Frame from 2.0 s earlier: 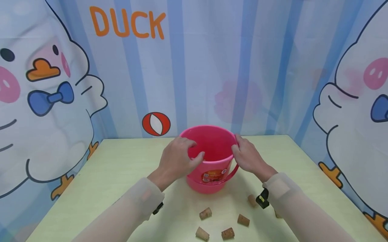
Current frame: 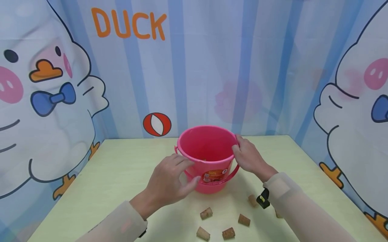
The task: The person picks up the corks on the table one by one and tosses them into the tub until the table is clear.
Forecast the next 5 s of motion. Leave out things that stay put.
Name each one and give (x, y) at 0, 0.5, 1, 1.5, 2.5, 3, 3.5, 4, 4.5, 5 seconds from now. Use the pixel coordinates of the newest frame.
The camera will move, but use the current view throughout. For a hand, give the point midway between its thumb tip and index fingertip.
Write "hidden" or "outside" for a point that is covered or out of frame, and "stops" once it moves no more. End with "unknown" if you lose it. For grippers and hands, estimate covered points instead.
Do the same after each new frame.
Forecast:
left hand: (199, 167) (198, 174) (199, 180) (201, 186) (203, 196) (205, 201) (204, 205) (204, 208) stops

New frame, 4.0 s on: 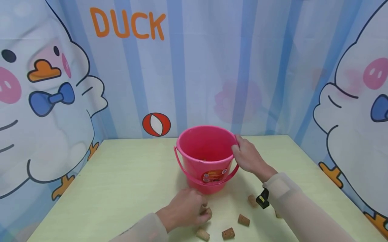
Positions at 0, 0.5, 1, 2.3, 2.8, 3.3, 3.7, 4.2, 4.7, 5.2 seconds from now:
tan wine cork: (207, 212) (207, 212) (206, 212) (203, 208) (203, 205) (202, 200) (202, 195) (203, 190) (203, 184) (203, 178)
left hand: (204, 208) (204, 210) (204, 210) (204, 205) (204, 203) (205, 198) (205, 193) (206, 188) (206, 182) (205, 176)

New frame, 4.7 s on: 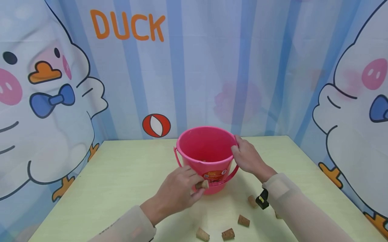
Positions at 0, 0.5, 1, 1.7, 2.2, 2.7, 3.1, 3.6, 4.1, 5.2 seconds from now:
tan wine cork: (202, 184) (202, 178) (202, 171) (200, 159) (200, 152) (199, 146) (200, 146) hidden hidden hidden
left hand: (206, 183) (205, 176) (203, 171) (200, 160) (200, 154) (200, 148) (200, 149) (200, 152) (200, 151) (202, 158)

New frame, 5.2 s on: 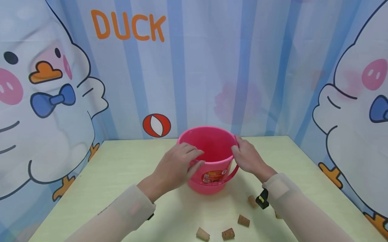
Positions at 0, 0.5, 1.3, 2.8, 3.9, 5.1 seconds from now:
left hand: (203, 158) (202, 163) (201, 172) (201, 190) (201, 201) (204, 224)

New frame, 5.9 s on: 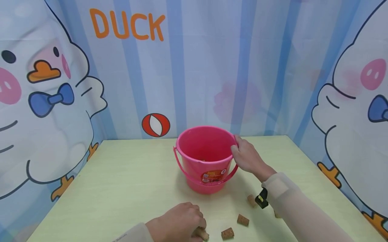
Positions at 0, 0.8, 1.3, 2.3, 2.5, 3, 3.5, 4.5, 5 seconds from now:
tan wine cork: (203, 234) (202, 233) (202, 225) (200, 208) (200, 205) (200, 199) (199, 192) (199, 178) (198, 173)
left hand: (203, 230) (203, 228) (201, 221) (201, 206) (201, 203) (202, 197) (201, 190) (201, 176) (201, 172)

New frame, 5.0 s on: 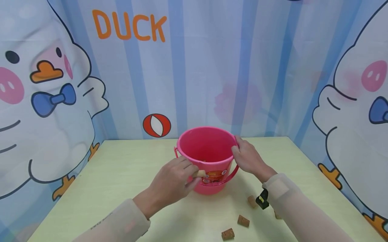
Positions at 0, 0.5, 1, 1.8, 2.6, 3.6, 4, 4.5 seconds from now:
tan wine cork: (199, 173) (198, 167) (196, 160) (197, 153) (199, 151) hidden hidden hidden
left hand: (202, 172) (200, 167) (197, 161) (197, 155) (198, 152) (201, 150) (197, 145) (191, 141)

